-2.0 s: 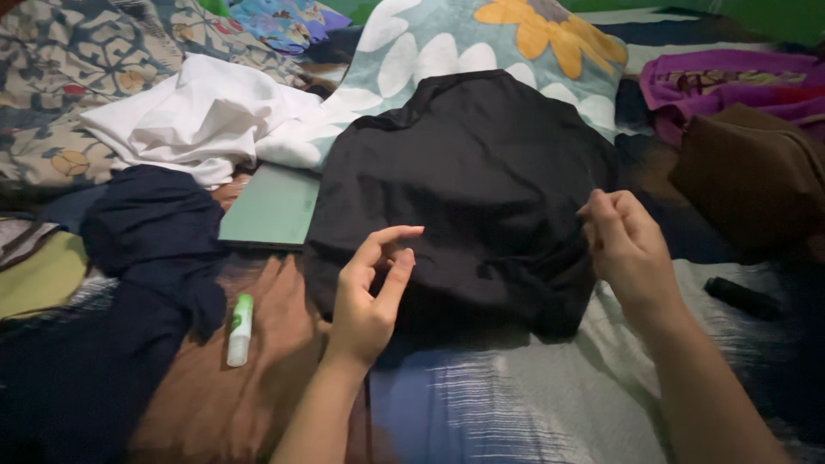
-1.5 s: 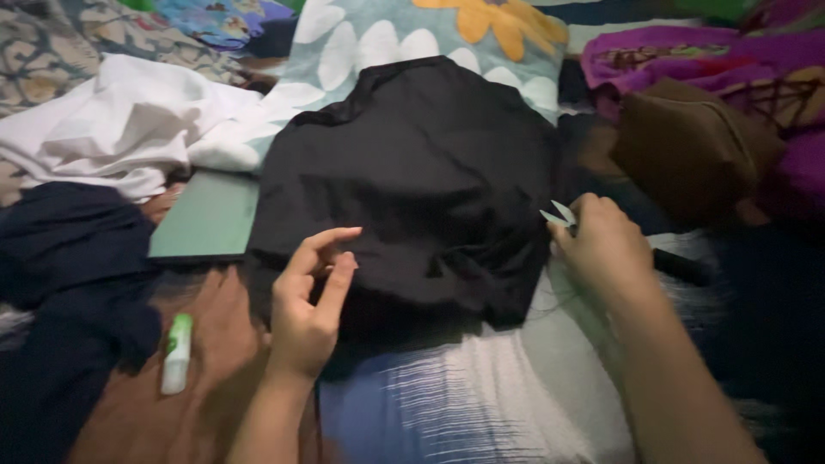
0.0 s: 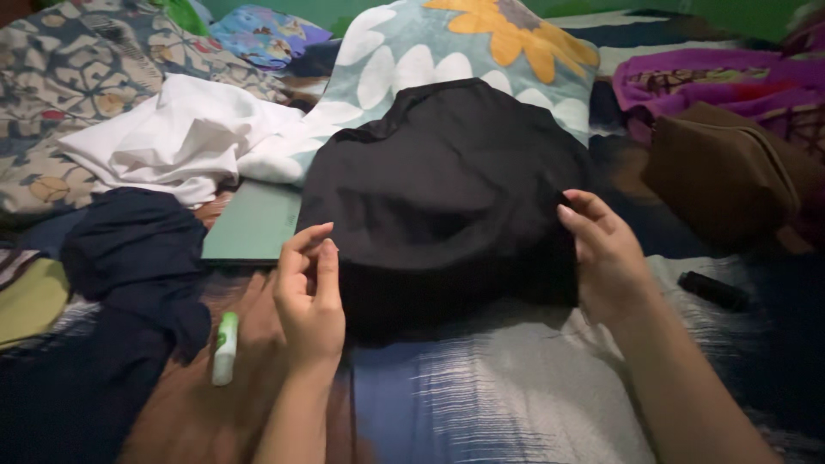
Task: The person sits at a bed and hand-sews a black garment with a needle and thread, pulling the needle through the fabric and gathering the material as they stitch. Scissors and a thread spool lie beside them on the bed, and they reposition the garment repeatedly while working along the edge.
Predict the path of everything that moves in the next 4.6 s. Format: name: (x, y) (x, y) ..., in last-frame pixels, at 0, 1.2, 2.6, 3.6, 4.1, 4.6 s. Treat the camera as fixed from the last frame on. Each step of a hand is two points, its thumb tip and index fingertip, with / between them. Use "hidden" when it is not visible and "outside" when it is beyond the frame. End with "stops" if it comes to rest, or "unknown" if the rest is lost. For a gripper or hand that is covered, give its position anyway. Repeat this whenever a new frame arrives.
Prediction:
black garment: (445, 213) (447, 214) (450, 209) (448, 230) stops
left hand: (329, 246)/(328, 230) (370, 257)/(357, 235) (358, 269)/(361, 247) (350, 269)/(349, 242) (333, 264)/(348, 236) (328, 262)/(339, 231)
right hand: (563, 211)/(558, 196) (611, 194)/(607, 192) (702, 199)/(674, 236) (516, 422)/(501, 432) (503, 370)/(495, 393) (541, 416)/(529, 421)

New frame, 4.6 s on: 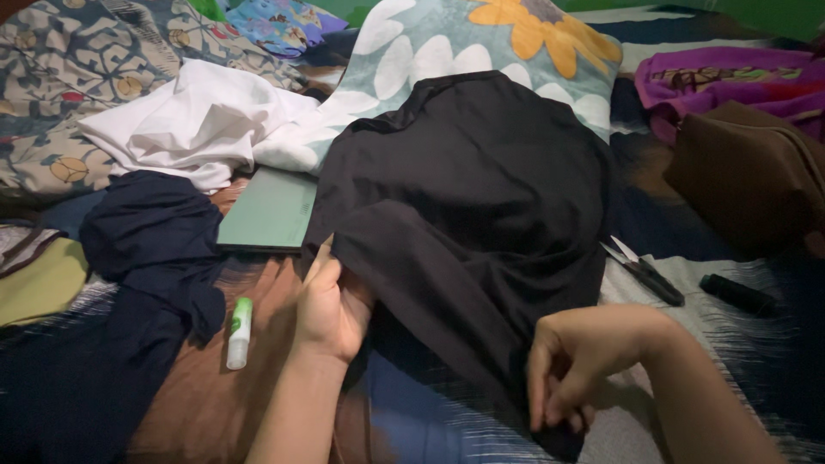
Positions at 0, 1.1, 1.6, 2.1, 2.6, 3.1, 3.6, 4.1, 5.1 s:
left hand: (340, 252)/(352, 222) (366, 259)/(338, 204) (365, 259)/(334, 203) (439, 289)/(394, 211) (401, 254)/(382, 220) (341, 247)/(315, 218) (357, 251)/(356, 237) (350, 248)/(353, 237) (335, 238)/(330, 225)
right hand: (551, 416)/(538, 420) (509, 370)/(446, 383) (496, 371)/(453, 386) (461, 310)/(488, 309) (530, 367)/(539, 364) (582, 369)/(592, 368) (582, 377)/(605, 363) (580, 385)/(603, 371) (559, 375)/(582, 371)

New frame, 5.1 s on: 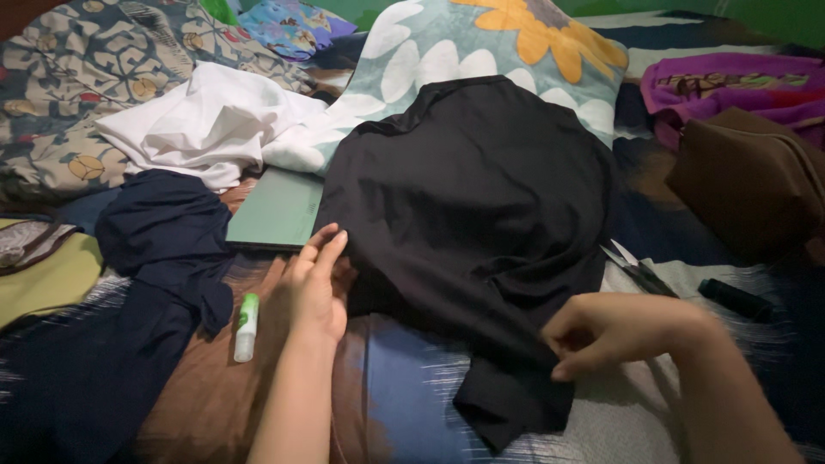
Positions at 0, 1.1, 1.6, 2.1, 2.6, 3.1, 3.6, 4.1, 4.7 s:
left hand: (340, 237)/(335, 225) (445, 286)/(431, 306) (424, 252)/(426, 262) (429, 265)/(427, 275) (423, 273)/(412, 290) (414, 272)/(411, 281) (382, 250)/(391, 257) (344, 244)/(354, 255) (331, 245)/(342, 255)
right hand: (558, 376)/(581, 372) (521, 364)/(550, 366) (491, 350)/(521, 358) (457, 353)/(480, 367) (494, 277)/(482, 254) (494, 290)/(496, 292) (565, 240)/(566, 254) (656, 215)/(641, 226) (815, 199)/(783, 233)

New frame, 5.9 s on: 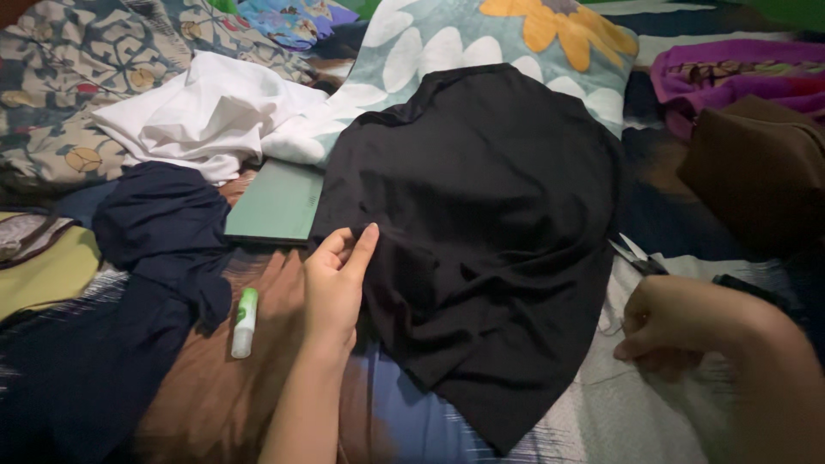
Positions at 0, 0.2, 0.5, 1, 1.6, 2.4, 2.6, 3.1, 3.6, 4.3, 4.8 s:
left hand: (371, 231)/(373, 241) (382, 231)/(387, 240) (401, 236)/(412, 249) (440, 250)/(435, 275) (433, 247)/(436, 262) (446, 259)/(448, 278) (442, 252)/(443, 271) (436, 249)/(436, 255) (426, 245)/(434, 256) (460, 265)/(455, 271) (472, 294)/(466, 281)
right hand: (624, 355)/(642, 359) (636, 348)/(648, 352) (599, 254)/(584, 258) (485, 300)/(484, 285) (501, 327)/(492, 325) (478, 305)/(482, 299) (480, 300)/(491, 297) (480, 309)/(487, 302) (467, 330)/(476, 326) (473, 363)/(481, 359) (531, 270)/(518, 291)

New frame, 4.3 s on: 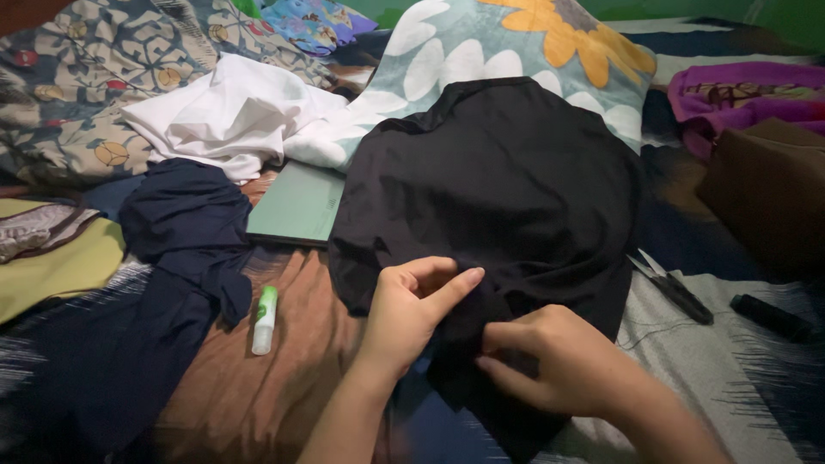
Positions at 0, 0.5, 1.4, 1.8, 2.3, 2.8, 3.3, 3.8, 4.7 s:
sewing needle with thread: hidden hidden (516, 266) (501, 277) (498, 282) (497, 285) (498, 280) (499, 288) hidden
left hand: (476, 273)/(470, 279) (487, 303)/(481, 290) (487, 303)/(499, 270) (489, 303)/(489, 256) (494, 307)/(495, 258) (491, 306)/(490, 258) (495, 311)/(495, 260) stops
right hand: (485, 372)/(493, 368) (547, 281)/(533, 302) (527, 286)/(520, 281) (514, 300)/(509, 294) (508, 301)/(503, 297) (508, 300)/(504, 303) (510, 294)/(504, 296) (504, 291)/(503, 301) (503, 286)/(496, 292)

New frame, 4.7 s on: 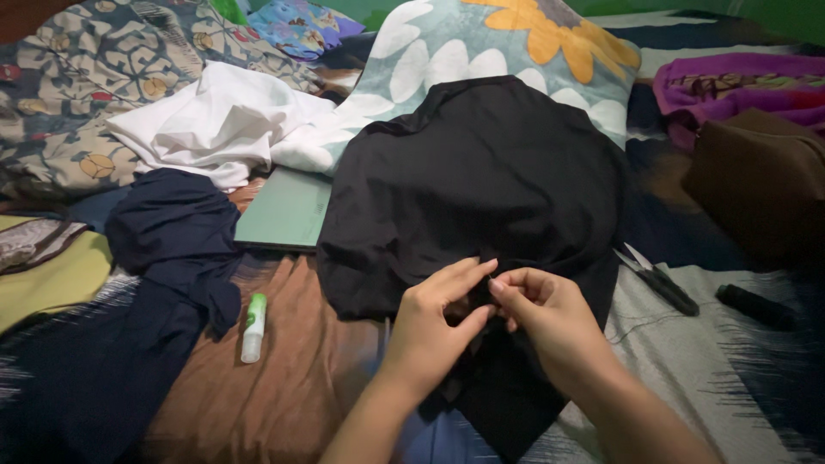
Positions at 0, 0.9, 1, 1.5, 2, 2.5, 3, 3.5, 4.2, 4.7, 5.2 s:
left hand: (489, 311)/(490, 259) (492, 309)/(490, 254) (493, 307)/(491, 254) (474, 279)/(482, 263) (481, 284)/(484, 266) (479, 279)/(482, 264) (474, 280)/(477, 264) (456, 260)/(461, 259) (457, 269)/(459, 285) (452, 261)/(454, 270) (459, 282)/(455, 282)
right hand: (495, 284)/(488, 291) (500, 282)/(497, 284) (500, 280)/(495, 282) (493, 286)/(488, 288) (492, 288)/(488, 293) (489, 286)/(485, 291) (483, 296)/(482, 296) (483, 296)/(484, 295) (478, 311)/(480, 308) stops

